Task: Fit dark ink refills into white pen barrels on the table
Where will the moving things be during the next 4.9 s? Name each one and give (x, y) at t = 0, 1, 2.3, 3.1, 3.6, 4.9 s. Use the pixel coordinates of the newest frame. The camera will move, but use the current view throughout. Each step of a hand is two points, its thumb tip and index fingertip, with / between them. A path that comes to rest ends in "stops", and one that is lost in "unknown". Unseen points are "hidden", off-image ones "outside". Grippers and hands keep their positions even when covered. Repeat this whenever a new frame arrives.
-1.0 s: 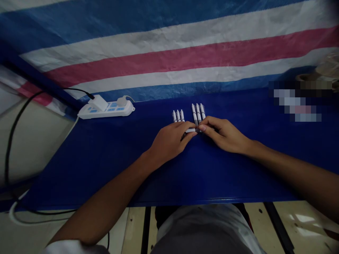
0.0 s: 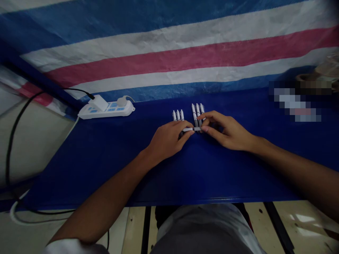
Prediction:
white pen with grey grip: (194, 129) (194, 130) (185, 125) (187, 123) stops
white pen with grey grip: (195, 117) (195, 117) (195, 117) (195, 117) (195, 117) (194, 131)
left hand: (193, 132)/(192, 130) (194, 131)/(193, 130) (181, 112)/(176, 101) (167, 128)/(183, 112) (169, 127)/(184, 116) (193, 135)/(192, 131)
right hand: (202, 130)/(195, 120) (200, 129)/(206, 139) (194, 150)/(183, 139) (193, 139)/(187, 127) (198, 131)/(191, 123) (203, 131)/(199, 135)

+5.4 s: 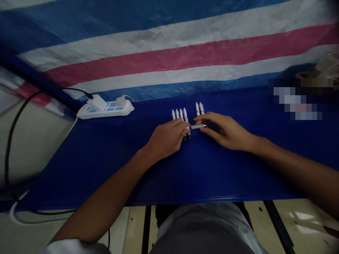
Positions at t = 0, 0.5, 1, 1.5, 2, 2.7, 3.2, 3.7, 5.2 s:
white pen with grey grip: (191, 128) (192, 126) (181, 121) (183, 124) (178, 119) (178, 119) (178, 120) (181, 122) (189, 125)
left hand: (188, 129)/(189, 129) (189, 128)/(189, 128) (181, 122)/(185, 123) (185, 125)/(189, 124) (180, 120)/(179, 119) (180, 121)/(180, 120) (181, 121)/(183, 120) (183, 123)/(186, 122) (188, 127)/(191, 124)
right hand: (200, 129)/(192, 121) (200, 128)/(194, 127) (210, 111)/(209, 112) (201, 123)/(198, 123) (208, 113)/(208, 117) (207, 110)/(214, 120) (210, 108)/(213, 120) (211, 107)/(212, 121) (204, 128)/(197, 127)

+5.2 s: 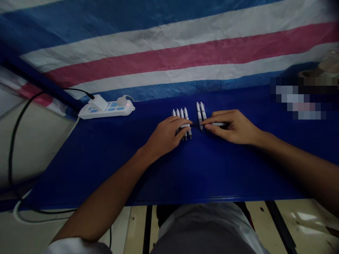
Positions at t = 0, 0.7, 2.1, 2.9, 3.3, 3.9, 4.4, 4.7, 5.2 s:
white pen with grey grip: (190, 125) (196, 127) (194, 126) (193, 125) (194, 126) (193, 126) (195, 129) (194, 128) (195, 130)
left hand: (190, 127)/(192, 124) (193, 130)/(194, 127) (192, 129)/(193, 128) (189, 128)/(193, 126) (189, 128)/(192, 126) (190, 128)/(192, 128) (193, 132)/(194, 131) stops
right hand: (205, 127)/(198, 127) (199, 128)/(199, 131) (199, 128)/(196, 126) (201, 127)/(199, 124) (201, 126)/(199, 124) (201, 128)/(198, 126) (200, 125)/(205, 136) (199, 132)/(196, 127) (200, 129)/(198, 127)

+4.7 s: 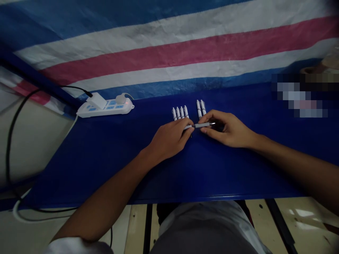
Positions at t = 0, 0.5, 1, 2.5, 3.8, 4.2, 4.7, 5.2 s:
white pen with grey grip: (194, 126) (196, 128) (195, 127) (188, 119) (194, 119) stops
left hand: (193, 129)/(193, 129) (194, 130)/(194, 131) (194, 129)/(195, 130) (186, 108)/(173, 94) (187, 129)/(192, 124) (187, 129)/(192, 124) (192, 138)/(192, 123) (192, 138)/(192, 122)
right hand: (199, 130)/(197, 125) (201, 127)/(198, 125) (201, 128)/(200, 130) (197, 131)/(197, 137) (196, 137)/(190, 125) (195, 137)/(190, 125) (196, 138)/(191, 129) (199, 136)/(193, 122)

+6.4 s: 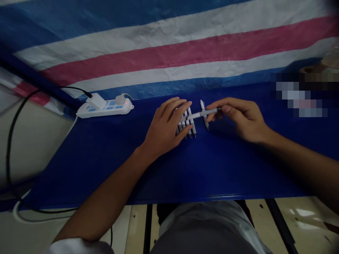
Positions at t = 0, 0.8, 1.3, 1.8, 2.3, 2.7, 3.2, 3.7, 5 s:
white pen with grey grip: (201, 114) (199, 128) (197, 132) (196, 126) (195, 124) (194, 124) (184, 121) (186, 122) (180, 119)
left hand: (192, 124)/(194, 107) (194, 131)/(193, 127) (195, 134)/(193, 131) (194, 129)/(191, 128) (191, 128)/(193, 123) (189, 127)/(192, 127) (186, 122)/(186, 127) (188, 124)/(190, 124) (183, 121)/(182, 120)
right hand: (218, 108)/(205, 111) (203, 128)/(209, 137) (204, 132)/(204, 138) (202, 129)/(195, 122) (201, 127)/(195, 116) (203, 127)/(198, 126) (214, 106)/(214, 109) (203, 122)/(201, 121) (211, 108)/(213, 118)

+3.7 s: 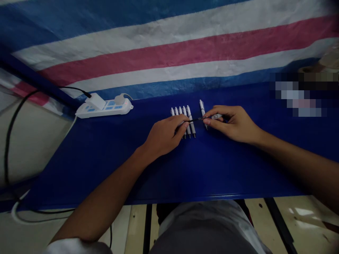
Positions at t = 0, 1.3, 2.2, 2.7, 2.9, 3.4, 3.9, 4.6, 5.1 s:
white pen with grey grip: (185, 122) (180, 119) (183, 122) (184, 124) (189, 125) (197, 129) stops
left hand: (187, 123)/(190, 124) (182, 120)/(182, 119) (187, 124)/(189, 122) (187, 125)/(190, 123) (189, 127)/(192, 126) (195, 131)/(195, 128) stops
right hand: (202, 122)/(201, 121) (210, 107)/(212, 117) (202, 116)/(206, 126) (203, 122)/(203, 123) (201, 128)/(198, 127) (199, 134)/(198, 129) (200, 128)/(200, 131) (202, 129)/(195, 119) (201, 129)/(202, 136)

